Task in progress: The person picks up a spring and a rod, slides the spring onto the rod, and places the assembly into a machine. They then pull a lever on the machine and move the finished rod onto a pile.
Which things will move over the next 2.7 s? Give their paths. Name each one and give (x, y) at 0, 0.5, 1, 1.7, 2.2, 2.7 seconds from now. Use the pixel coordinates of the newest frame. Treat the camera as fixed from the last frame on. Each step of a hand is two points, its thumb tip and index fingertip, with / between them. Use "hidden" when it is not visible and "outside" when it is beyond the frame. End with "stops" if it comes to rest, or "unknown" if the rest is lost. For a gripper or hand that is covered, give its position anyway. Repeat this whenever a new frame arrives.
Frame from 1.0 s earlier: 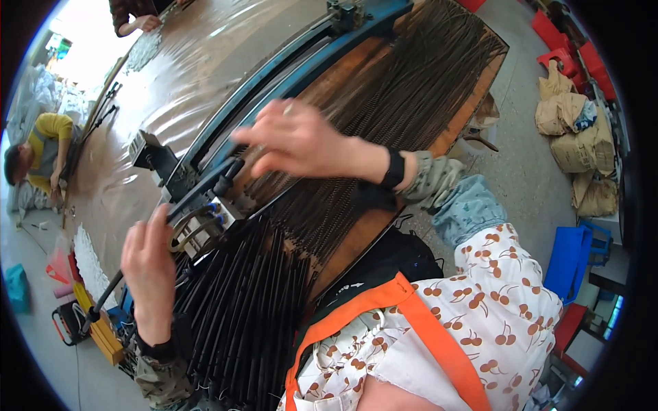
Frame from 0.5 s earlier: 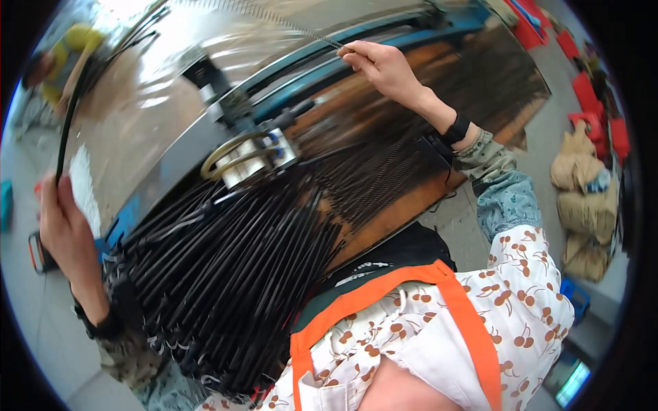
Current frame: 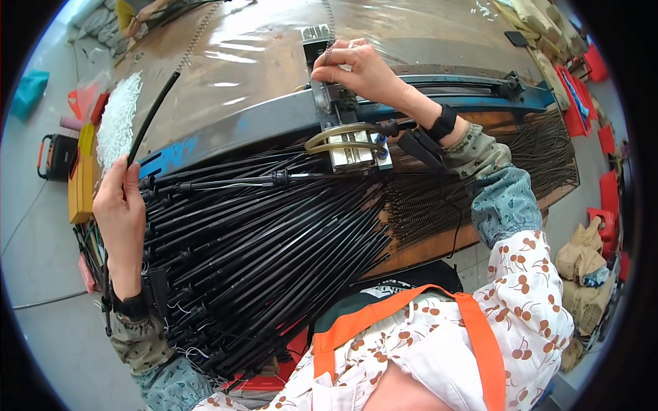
black rod with end fittings: (119, 185) (131, 180) (236, 118) (262, 109) (261, 111) (207, 120)
long thin coil spring: (327, 12) (281, 22) (427, 79) (418, 83) hidden hidden
left hand: (132, 165)/(125, 154) (156, 152)/(152, 141) (300, 99)/(288, 100) (301, 100)/(291, 102) (292, 97)/(285, 100) (245, 106)/(242, 96)
right hand: (315, 75)/(316, 69) (370, 69)/(370, 69) (490, 83)/(489, 79) (445, 130)/(441, 114) (409, 139)/(405, 126) (444, 214)/(440, 210)

